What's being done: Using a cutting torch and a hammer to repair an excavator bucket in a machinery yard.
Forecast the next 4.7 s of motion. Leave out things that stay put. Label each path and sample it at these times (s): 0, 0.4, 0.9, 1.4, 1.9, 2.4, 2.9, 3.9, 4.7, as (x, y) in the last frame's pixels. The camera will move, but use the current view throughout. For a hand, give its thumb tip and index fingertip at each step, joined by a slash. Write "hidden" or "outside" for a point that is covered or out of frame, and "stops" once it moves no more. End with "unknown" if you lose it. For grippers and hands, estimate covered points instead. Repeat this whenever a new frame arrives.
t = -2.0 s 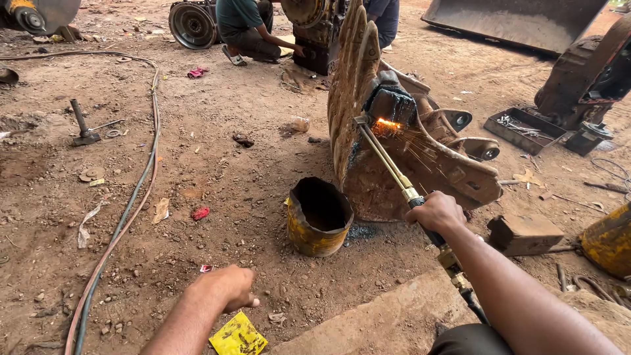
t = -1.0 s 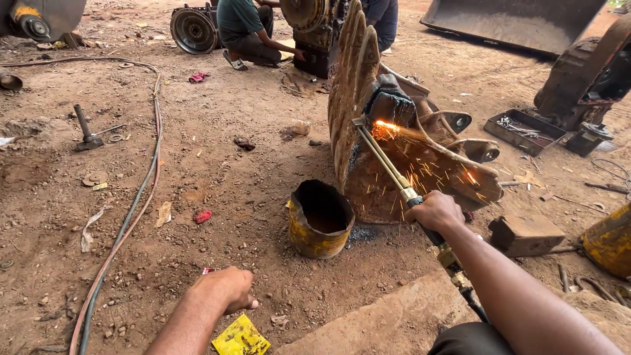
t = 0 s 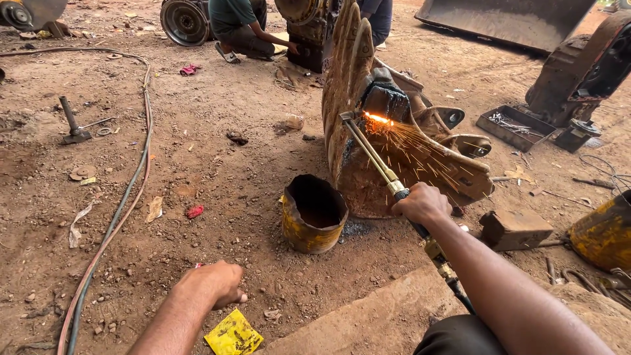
right hand: (394, 213)/(408, 210) (397, 212)/(419, 175) (395, 213)/(419, 186) (402, 212)/(425, 190) (401, 214)/(424, 193) (404, 214)/(426, 191) (406, 215)/(427, 192) (406, 216)/(425, 199) (407, 216)/(425, 202)

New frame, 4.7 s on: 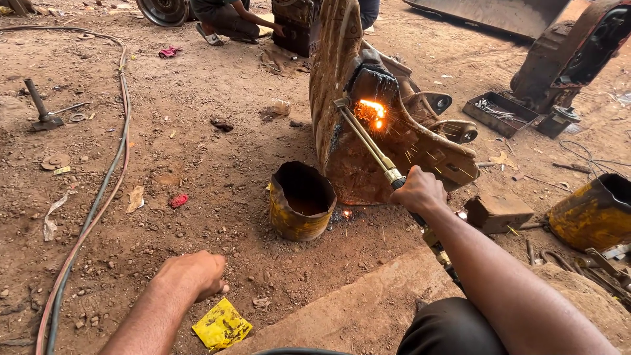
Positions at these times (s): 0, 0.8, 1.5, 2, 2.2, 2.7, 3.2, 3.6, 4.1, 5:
brass cutting torch: (393, 175) (396, 176) (395, 175) (399, 175) (398, 176) (407, 176) (397, 173) stops
left hand: (220, 291)/(209, 284) (229, 291)/(212, 281) (220, 290)/(212, 281) (222, 292)/(210, 282) (224, 295)/(210, 286) (242, 271)/(237, 265) (238, 289)/(222, 282) stops
right hand: (394, 200)/(411, 186) (397, 201)/(413, 188) (396, 199)/(412, 187) (401, 199)/(415, 188) (398, 198)/(414, 187) (420, 196)/(424, 186) (408, 193)/(414, 180) (419, 195)/(420, 184) stops

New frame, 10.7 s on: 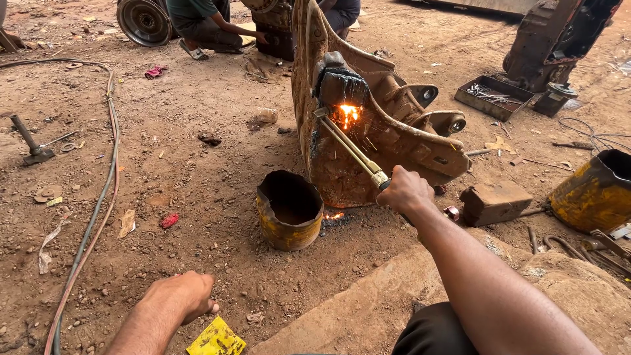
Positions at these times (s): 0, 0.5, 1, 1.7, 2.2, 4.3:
left hand: (211, 311)/(199, 300) (213, 308)/(201, 297) (211, 310)/(199, 299) (216, 308)/(200, 298) (208, 307)/(198, 298) outside
right hand: (381, 201)/(395, 187) (383, 199)/(394, 186) (397, 196)/(399, 184) (372, 196)/(397, 177) (371, 196)/(399, 179) unknown

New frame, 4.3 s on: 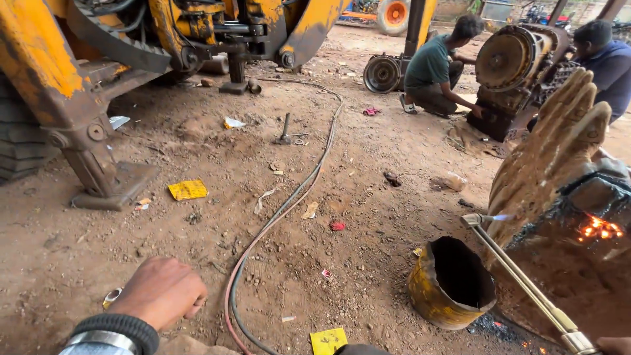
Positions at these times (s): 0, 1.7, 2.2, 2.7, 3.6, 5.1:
brass cutting torch: hidden hidden hidden (572, 329) (618, 338) outside
left hand: (186, 310)/(185, 313) (180, 304)/(177, 312) (180, 310)/(181, 312) (224, 296)/(222, 295) (372, 324)/(356, 313) (368, 324)/(350, 316)

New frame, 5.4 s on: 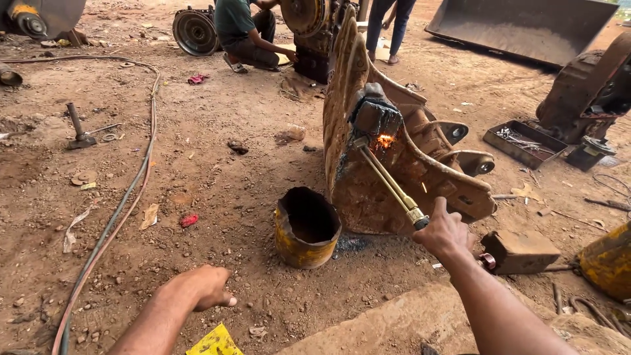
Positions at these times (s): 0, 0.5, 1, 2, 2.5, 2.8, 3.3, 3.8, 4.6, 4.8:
right hand: (421, 237)/(437, 211) (418, 235)/(438, 217) (419, 236)/(438, 218) (416, 236)/(435, 216) (416, 235)/(434, 216) (412, 235)/(439, 214) (416, 235)/(438, 216) (415, 236)/(435, 217) stops

